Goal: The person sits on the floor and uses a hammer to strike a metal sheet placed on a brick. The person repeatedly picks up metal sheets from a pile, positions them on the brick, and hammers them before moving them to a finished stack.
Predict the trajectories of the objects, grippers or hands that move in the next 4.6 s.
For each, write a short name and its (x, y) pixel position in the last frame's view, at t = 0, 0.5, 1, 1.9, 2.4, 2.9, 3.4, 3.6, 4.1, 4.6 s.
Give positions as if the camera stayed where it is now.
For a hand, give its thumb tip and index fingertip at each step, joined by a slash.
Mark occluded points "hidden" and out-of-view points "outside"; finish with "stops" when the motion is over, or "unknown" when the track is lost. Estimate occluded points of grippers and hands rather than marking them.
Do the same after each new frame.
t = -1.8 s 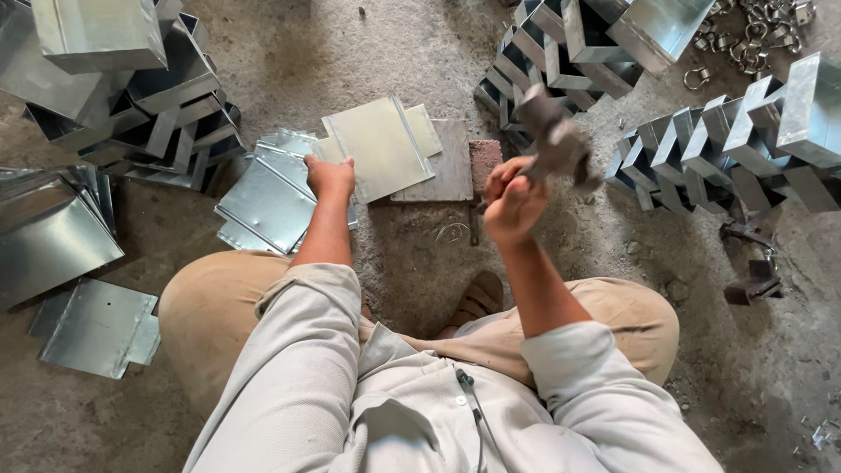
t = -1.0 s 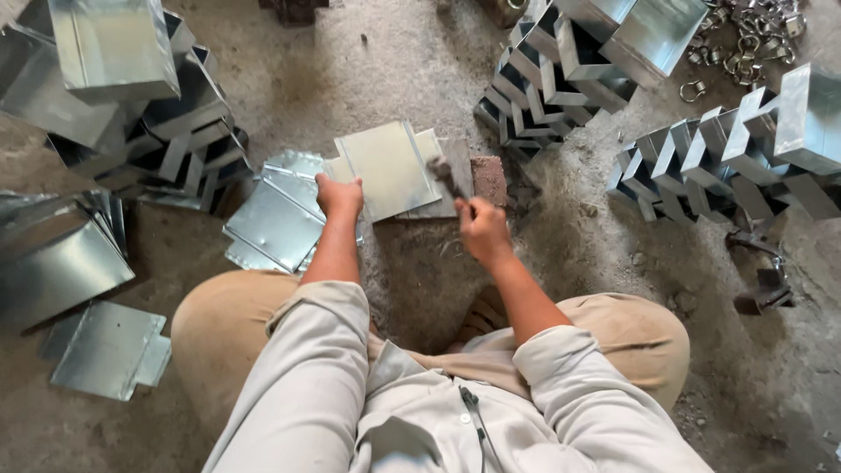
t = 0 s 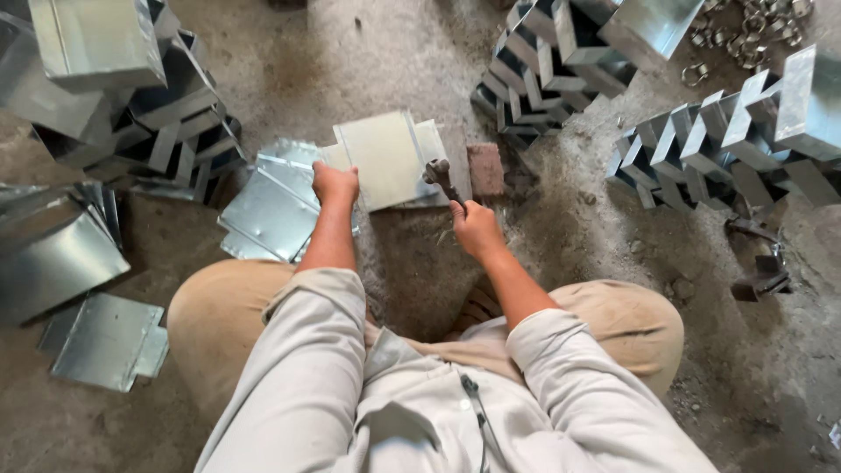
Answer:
ball-peen hammer: (451, 192) (456, 189) (497, 186) (541, 121) (487, 144) (464, 153) (460, 170) (566, 129) (525, 113) (479, 136)
right hand: (451, 200)/(464, 214) (462, 198)/(467, 205) (477, 198)/(473, 194) (535, 171)/(511, 174) (488, 192)/(483, 195) (466, 173)/(476, 190) (464, 181)/(475, 196) (538, 169)/(524, 174) (515, 153)/(510, 173) (478, 168)/(484, 180)

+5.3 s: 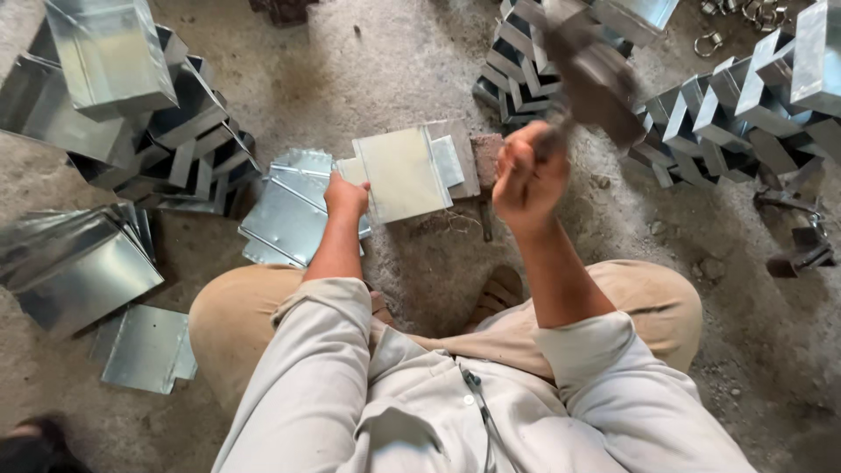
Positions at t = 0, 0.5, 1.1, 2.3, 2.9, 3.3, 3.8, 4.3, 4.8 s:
ball-peen hammer: (568, 112) (519, 82) (561, 79) (557, 95) (561, 100) (472, 108) (459, 140) (445, 155) (492, 122)
left hand: (368, 185)/(344, 177) (366, 186)/(340, 179) (368, 190)/(323, 166) stops
right hand: (523, 152)/(517, 160) (495, 141)/(497, 154) (523, 125)/(521, 134) (506, 135)/(510, 140) (501, 136)/(511, 133) (476, 155)/(483, 144) (472, 173)/(478, 157) (468, 183)/(472, 170) (470, 155)/(478, 140)

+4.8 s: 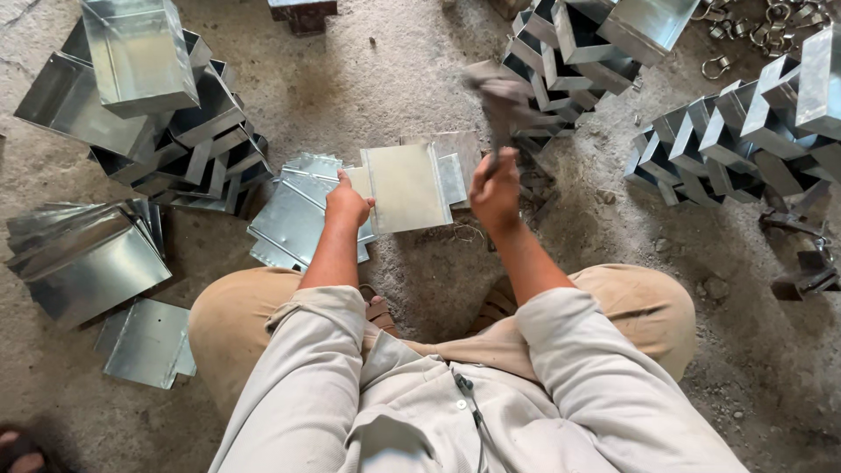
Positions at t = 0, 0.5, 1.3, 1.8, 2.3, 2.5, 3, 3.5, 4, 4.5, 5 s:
ball-peen hammer: (499, 131) (491, 110) (539, 135) (640, 233) (483, 176) (492, 183) (534, 179) (654, 152) (496, 153) (482, 188) (488, 192)
notched metal sheet with tabs: (406, 188) (404, 190) (411, 180) (385, 160) (369, 148) (389, 122) (425, 180) (398, 164) (393, 166) (397, 161) (403, 169)
left hand: (371, 203)/(334, 168) (369, 205)/(333, 171) (380, 193)/(333, 165) (356, 183)/(326, 185) (348, 175)/(321, 175) (364, 156)/(349, 145) (372, 190)/(359, 197) (369, 177)/(340, 174) (367, 186)/(332, 182) (369, 182)/(334, 171) (385, 183)/(340, 173)
right hand: (477, 163)/(485, 148) (479, 155)/(488, 145) (513, 157)/(515, 163) (605, 252)/(594, 207) (484, 190)/(490, 199) (498, 186)/(498, 204) (532, 172)/(528, 190) (626, 179)/(606, 152) (495, 183)/(494, 193) (481, 193)/(491, 202) (474, 203)/(484, 201)

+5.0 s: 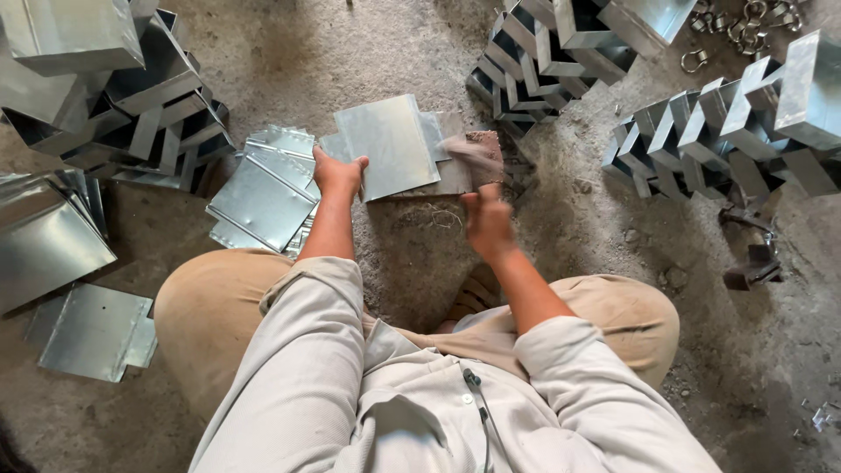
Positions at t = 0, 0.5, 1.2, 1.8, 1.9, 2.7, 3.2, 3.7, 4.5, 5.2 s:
ball-peen hammer: (478, 177) (536, 185) (456, 172) (457, 169) (479, 148) (614, 164) (610, 127) (558, 107) (464, 155) (470, 127)
notched metal sheet with tabs: (386, 147) (388, 145) (390, 150) (388, 150) (390, 153) (393, 162) (395, 160) (398, 161) stops
left hand: (366, 161)/(317, 148) (366, 163)/(321, 156) (364, 164)/(318, 158) (363, 167)/(327, 123) (364, 172)/(330, 130) (365, 180)/(335, 136) (367, 179)/(334, 136) (371, 180)/(336, 137) (369, 185)/(319, 147) (366, 185)/(356, 149)
right hand: (464, 189)/(473, 187) (495, 186)/(500, 177) (460, 194)/(470, 187) (463, 191)/(471, 183) (481, 175)/(488, 168) (552, 157)/(553, 163) (542, 147)/(550, 148) (532, 144)/(537, 142) (470, 181)/(474, 170) (479, 163)/(487, 147)

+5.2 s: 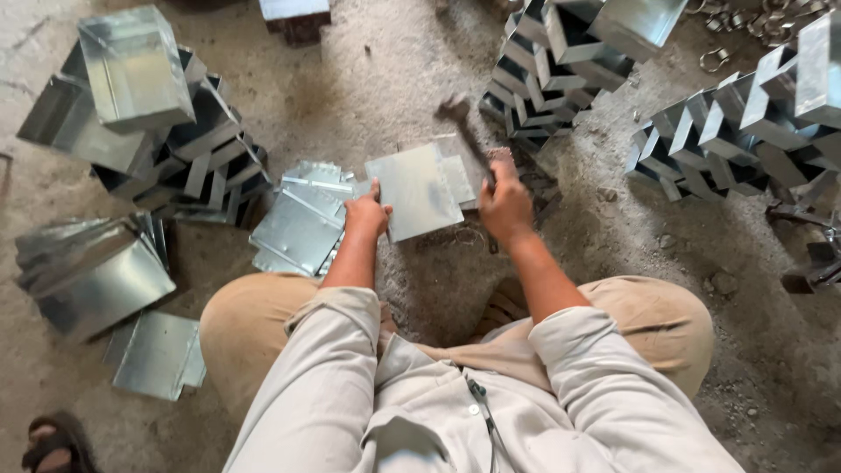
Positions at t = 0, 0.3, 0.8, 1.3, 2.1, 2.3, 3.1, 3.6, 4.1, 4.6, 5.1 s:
ball-peen hammer: (476, 147) (513, 150) (494, 143) (471, 130) (469, 180) (487, 168) (500, 173) (495, 178) (511, 180) (505, 188) (505, 188)
notched metal sheet with tabs: (414, 192) (415, 189) (414, 190) (415, 190) (402, 178) (407, 175) (372, 148) (96, 307) (185, 352) stops
notched metal sheet with tabs: (296, 234) (296, 234) (296, 234) (296, 234) (296, 234) (296, 234) (296, 234) (296, 234) (296, 234) (296, 234) (322, 210)
left hand: (386, 210)/(376, 177) (390, 208)/(376, 177) (388, 211)/(375, 179) (388, 211)/(374, 180) (381, 203)/(359, 174) (387, 199)/(344, 170) (323, 141)/(322, 141) (133, 372)/(125, 365) (160, 289)/(169, 293) (348, 153)/(332, 167) (303, 228)/(286, 264)
right hand: (487, 180)/(494, 164) (491, 170)/(493, 173) (478, 173)/(488, 163) (470, 174)/(476, 161) (489, 213)/(493, 194) (495, 208)/(498, 191) (504, 204)/(511, 204) (495, 207)/(508, 202) (510, 212)/(526, 197) (518, 171)/(527, 156) (512, 173)/(514, 165)

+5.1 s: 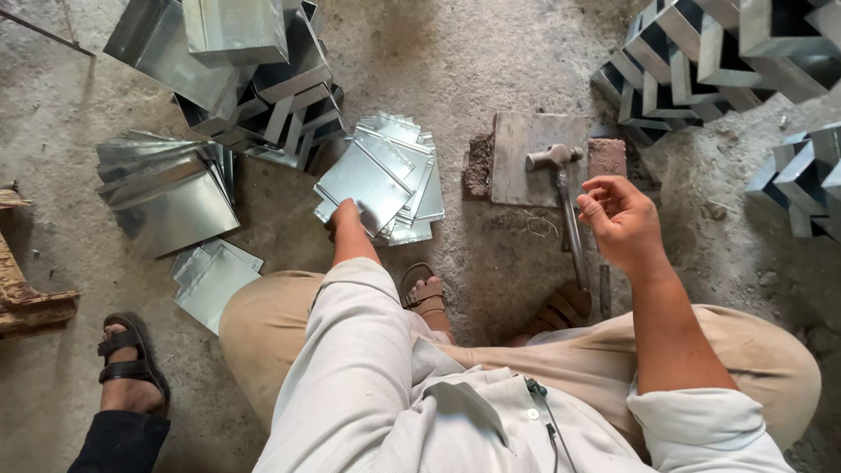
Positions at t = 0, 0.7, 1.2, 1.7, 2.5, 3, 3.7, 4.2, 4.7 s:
ball-peen hammer: (566, 204) (566, 204) (566, 204) (536, 198) (635, 220) (769, 219) (786, 164) (671, 147) (599, 153)
notched metal sheet with tabs: (364, 187) (381, 175) (371, 181) (448, 169) (447, 169) (448, 163) (449, 158) (452, 160) (455, 167)
left hand: (342, 197)/(320, 229) (344, 206)/(333, 224) (335, 187)/(327, 189) (386, 161)/(386, 159) (429, 174)/(400, 182) (427, 171)/(389, 173) stops
right hand: (581, 199)/(585, 189) (574, 199)/(578, 193) (576, 206)/(587, 198) (526, 218)/(529, 226) (589, 229)/(598, 230) (667, 235)/(662, 213) (735, 203)/(692, 164) (652, 196)/(620, 190) (607, 191)/(579, 197)

